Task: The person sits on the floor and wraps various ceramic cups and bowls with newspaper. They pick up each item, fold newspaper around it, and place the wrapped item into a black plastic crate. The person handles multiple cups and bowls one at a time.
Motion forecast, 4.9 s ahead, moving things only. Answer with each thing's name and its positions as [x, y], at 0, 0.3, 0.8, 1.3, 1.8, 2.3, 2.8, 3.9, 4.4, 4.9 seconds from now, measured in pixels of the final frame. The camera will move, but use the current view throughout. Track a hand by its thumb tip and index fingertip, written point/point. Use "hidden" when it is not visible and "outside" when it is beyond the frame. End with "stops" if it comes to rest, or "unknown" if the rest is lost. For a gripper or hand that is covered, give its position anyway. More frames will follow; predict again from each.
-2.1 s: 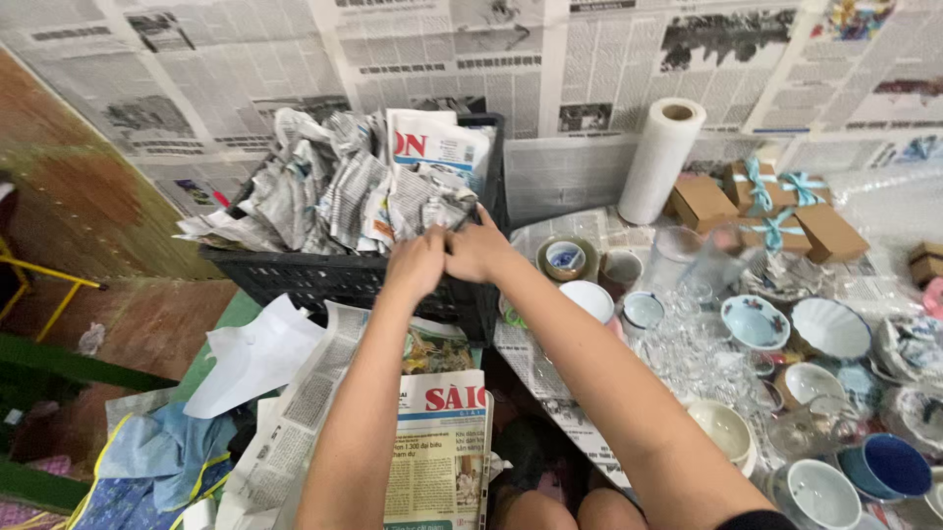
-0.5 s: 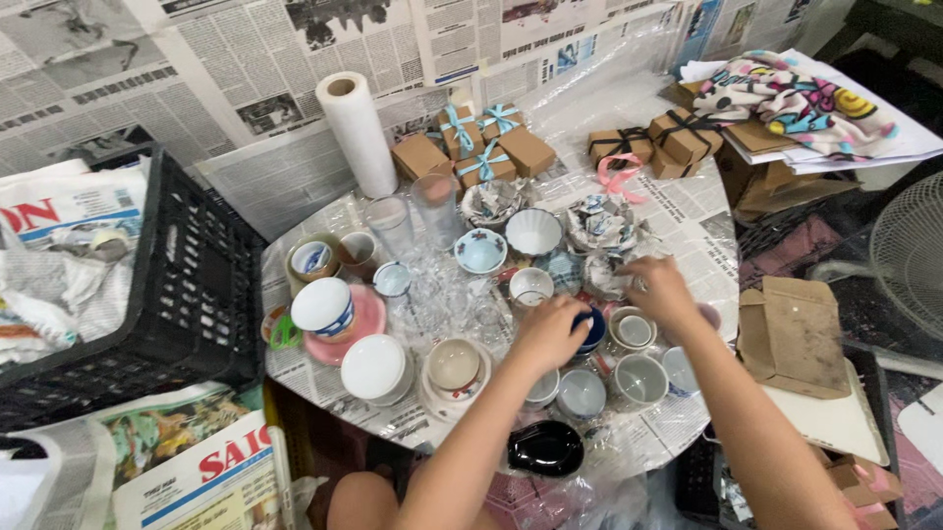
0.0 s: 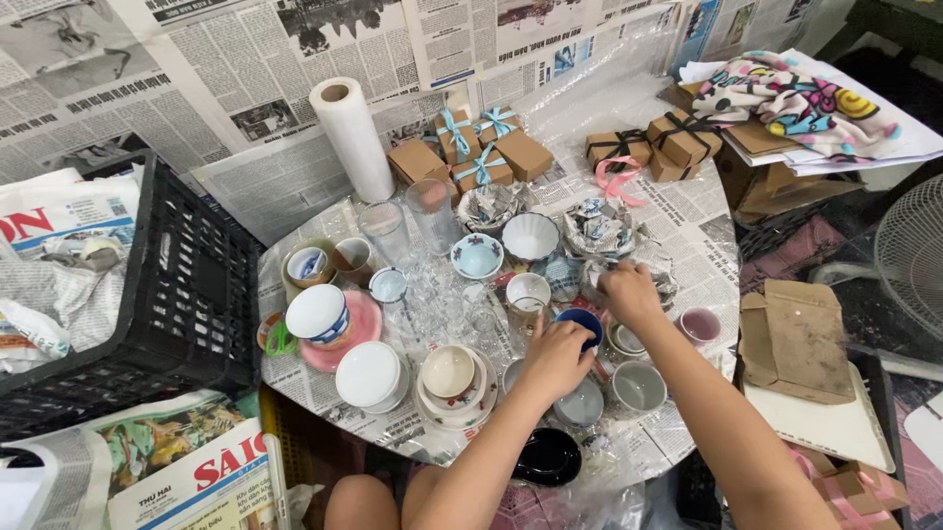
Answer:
crumpled newspaper sheet: [600, 277] [600, 271] [527, 409] [486, 518] outside outside outside outside outside outside
orange patterned ceramic cup: hidden hidden hidden hidden hidden hidden hidden hidden outside [527, 519]
left hand: [591, 353]/[590, 338] [590, 335]/[576, 312] [501, 410]/[496, 371] outside/[458, 485] outside/[463, 503] outside/[483, 519] outside/[461, 510] outside/[453, 514] outside/[459, 527] outside/[401, 529]
right hand: [607, 294]/[605, 292] [612, 292]/[612, 283] [542, 472]/[547, 456] outside/[517, 504] outside outside/[587, 515] [616, 513]/[604, 511] outside outside [547, 516]/[553, 508]

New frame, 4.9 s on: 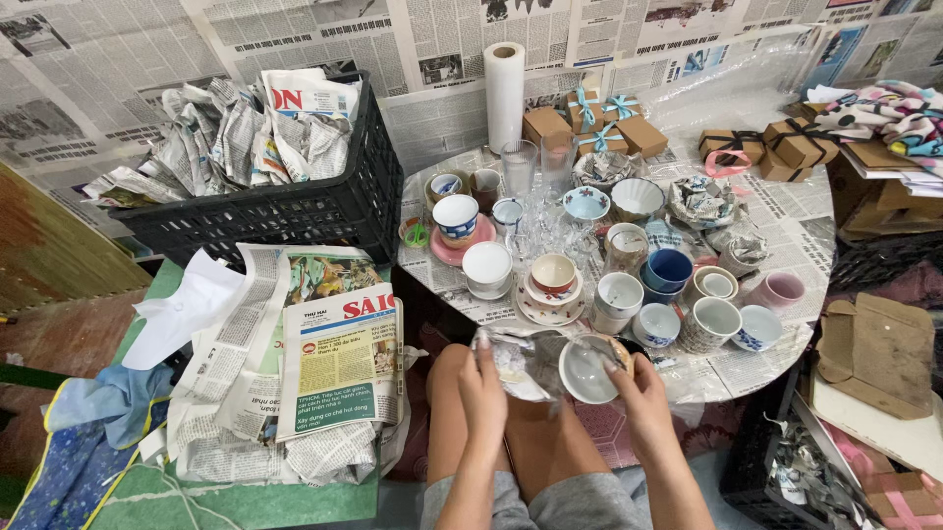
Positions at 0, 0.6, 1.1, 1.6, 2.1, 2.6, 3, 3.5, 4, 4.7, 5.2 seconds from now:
crumpled newspaper sheet: [523, 364] [526, 359] [498, 357] [518, 368] [576, 408] [565, 374] [559, 368] [558, 368] [556, 364] [560, 305] [569, 331]
orange patterned ceramic cup: [591, 368] [617, 378] [619, 387] [665, 375] [698, 364] [736, 280] [649, 226] [625, 235] [620, 241] [629, 230] [629, 230]
left hand: [485, 340]/[497, 349] [472, 339]/[473, 331] [455, 332]/[460, 324] [476, 334]/[477, 325] [543, 351]/[563, 351] [552, 321]/[571, 321] [552, 317]/[569, 318] [550, 323]/[566, 324] [560, 315]/[575, 314] [514, 283]/[514, 275] [551, 344]/[498, 302]
right hand: [608, 364]/[612, 368] [637, 368]/[629, 349] [616, 402]/[629, 359] [695, 367]/[676, 346] [735, 362]/[689, 338] [768, 272]/[752, 271] [666, 218]/[673, 218] [640, 227]/[647, 223] [636, 229]/[644, 231] [608, 349]/[604, 270] [616, 353]/[607, 340]

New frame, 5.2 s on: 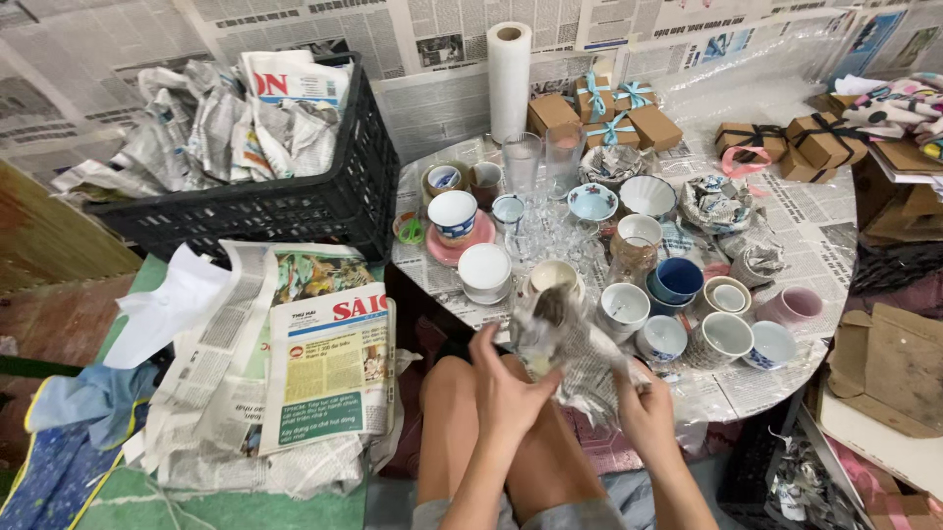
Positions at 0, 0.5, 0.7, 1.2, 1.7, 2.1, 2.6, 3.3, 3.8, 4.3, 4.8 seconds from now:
crumpled newspaper sheet: [570, 350] [577, 390] [579, 402] [563, 414] [576, 404] [588, 426] [584, 427] [572, 397] [577, 373] [576, 397] [574, 421]
left hand: [550, 367]/[494, 320] [509, 357]/[508, 352] [508, 358]/[504, 351] [497, 345]/[479, 320] [495, 358]/[479, 332] [507, 376]/[506, 338] [486, 360]/[508, 346] [523, 395]/[516, 352] [540, 389]/[538, 362] [543, 396]/[539, 365] [502, 371]/[521, 353]
right hand: [619, 372]/[610, 357] [625, 429]/[673, 379] [634, 441]/[639, 371] [601, 402]/[601, 379] [614, 386]/[620, 353] [645, 384]/[634, 364] [651, 379]/[642, 384] [622, 391]/[617, 380] [634, 367]/[652, 300] [601, 395]/[598, 373] [606, 410]/[591, 405]

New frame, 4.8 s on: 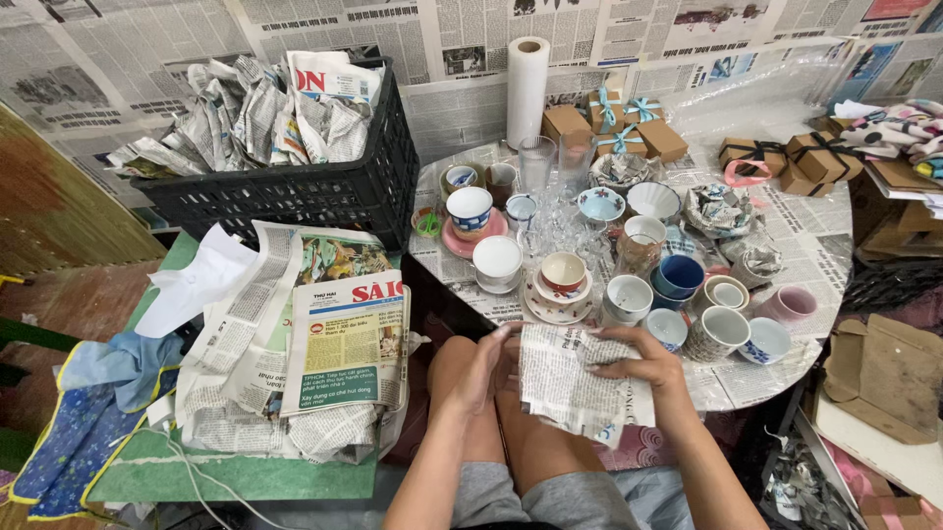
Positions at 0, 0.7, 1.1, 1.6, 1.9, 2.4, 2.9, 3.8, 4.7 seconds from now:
crumpled newspaper sheet: [581, 380] [491, 337] [406, 206] [314, 87] [332, 117] [329, 126] stops
orange patterned ceramic cup: [644, 234] [644, 234] [644, 234] [644, 234] [644, 234] [644, 234] [644, 234] [644, 234] [639, 214]
left hand: [514, 344]/[531, 330] [465, 319]/[457, 313] [345, 230]/[347, 223] [348, 142]/[348, 145] [340, 158]/[337, 161] [330, 166]/[321, 160] [373, 151]/[345, 130] [639, 277]/[633, 257] [638, 269]/[631, 254]
right hand: [609, 381]/[595, 376] [524, 367]/[516, 347] [453, 236]/[442, 222] [355, 135]/[324, 105] [344, 159]/[349, 139] [330, 163]/[345, 154] [440, 171]/[430, 154] [686, 257]/[681, 245] [650, 229]/[648, 220]

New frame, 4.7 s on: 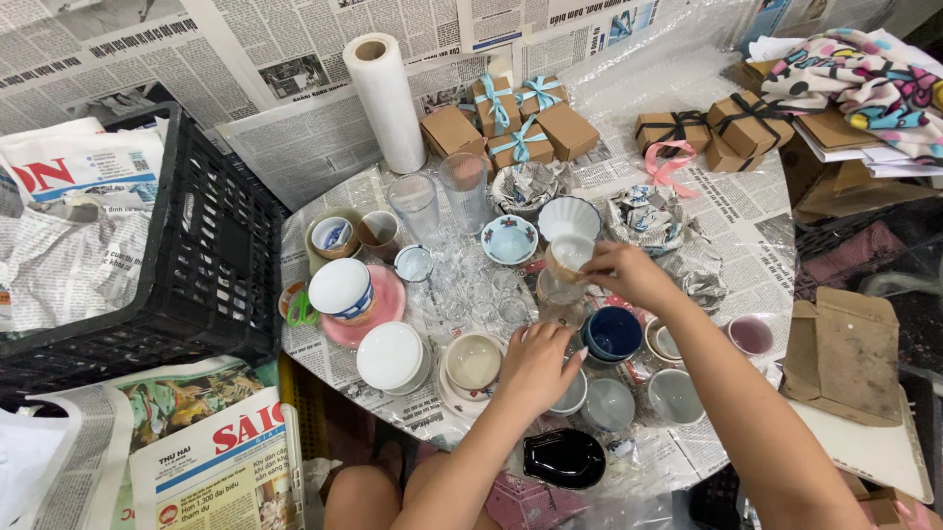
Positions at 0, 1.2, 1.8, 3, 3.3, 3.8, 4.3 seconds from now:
orange patterned ceramic cup: [570, 258] [513, 262] [511, 266] [512, 268] [513, 267] [556, 252] [561, 274]
orange patterned ceramic cup: [560, 289] [566, 286] [563, 285] [570, 270] [577, 270] [628, 238] [643, 238]
left hand: [581, 354]/[569, 328] [503, 275]/[504, 262] [502, 277]/[502, 265] [500, 278]/[498, 269] [501, 273]/[495, 266] [548, 239]/[538, 230] [555, 270]/[561, 251]
right hand: [588, 284]/[583, 271] [581, 270]/[584, 270] [581, 271]/[581, 267] [592, 261]/[596, 257] [600, 259]/[599, 250] [662, 239]/[657, 244] [680, 237]/[673, 245]

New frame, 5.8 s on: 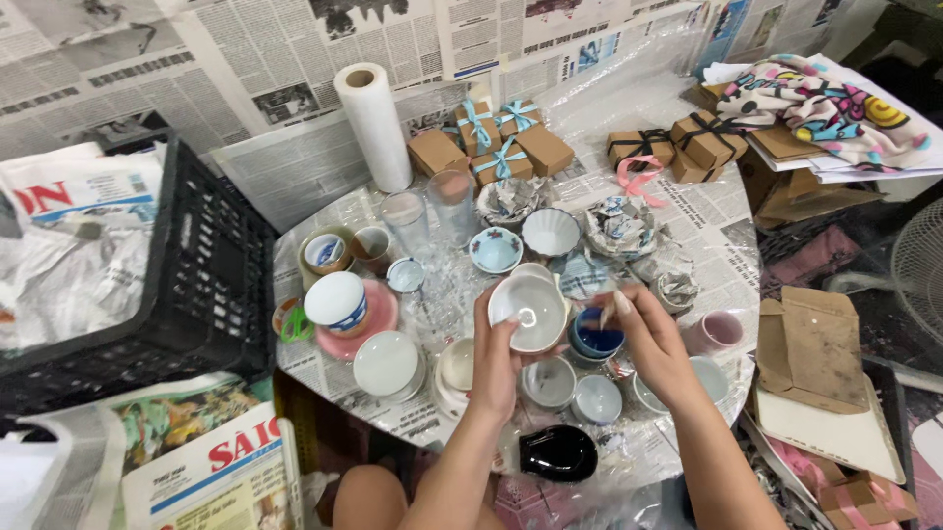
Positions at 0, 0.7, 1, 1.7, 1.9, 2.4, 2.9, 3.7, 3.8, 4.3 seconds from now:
orange patterned ceramic cup: [529, 314] [528, 392] [533, 393] [548, 395] [547, 396] [526, 416] [521, 408] [561, 419] [562, 418] [584, 439]
left hand: [512, 319]/[512, 287] [505, 398]/[496, 352] [508, 397]/[499, 353] [517, 389]/[549, 372] [515, 387]/[559, 385] [495, 398]/[547, 389] [495, 400]/[546, 391] [532, 408]/[576, 409] [534, 407]/[578, 410] [557, 414]/[602, 423]
right hand: [623, 300]/[607, 311] [576, 374]/[575, 390] [583, 382]/[585, 385] [638, 389]/[612, 390] [637, 392]/[613, 399] [652, 388]/[659, 394] [668, 412]/[654, 393] [667, 443]/[664, 419] [669, 442]/[662, 425] [651, 474]/[666, 448]

